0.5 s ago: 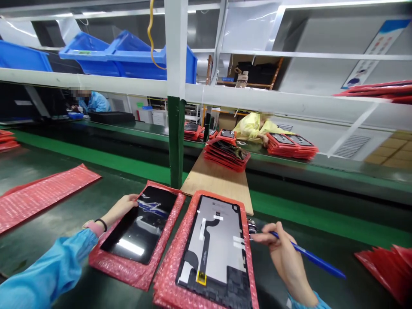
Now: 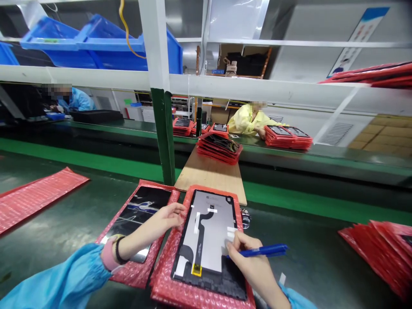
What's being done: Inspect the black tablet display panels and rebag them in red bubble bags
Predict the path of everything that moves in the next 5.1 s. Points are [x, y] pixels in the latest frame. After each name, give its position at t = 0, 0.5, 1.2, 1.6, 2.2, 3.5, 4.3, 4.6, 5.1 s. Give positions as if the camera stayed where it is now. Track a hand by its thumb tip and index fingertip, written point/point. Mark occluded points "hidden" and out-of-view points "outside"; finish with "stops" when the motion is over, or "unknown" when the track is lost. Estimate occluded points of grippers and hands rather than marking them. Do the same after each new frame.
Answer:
blue pen: [259, 251] [259, 244] [320, 237] [301, 225] [301, 218] hidden [283, 226] [277, 231] [283, 226]
black display panel with silver back: [210, 240] [210, 240] [215, 214] [218, 191] [222, 189] [232, 192] [238, 186] [240, 186] [238, 191]
clear protective film: hidden hidden hidden hidden hidden hidden [236, 182] [231, 170] [213, 163]
right hand: [226, 243]/[240, 256] [228, 237]/[242, 251] [282, 207]/[270, 220] [262, 192]/[252, 186] [249, 189]/[251, 194] unknown

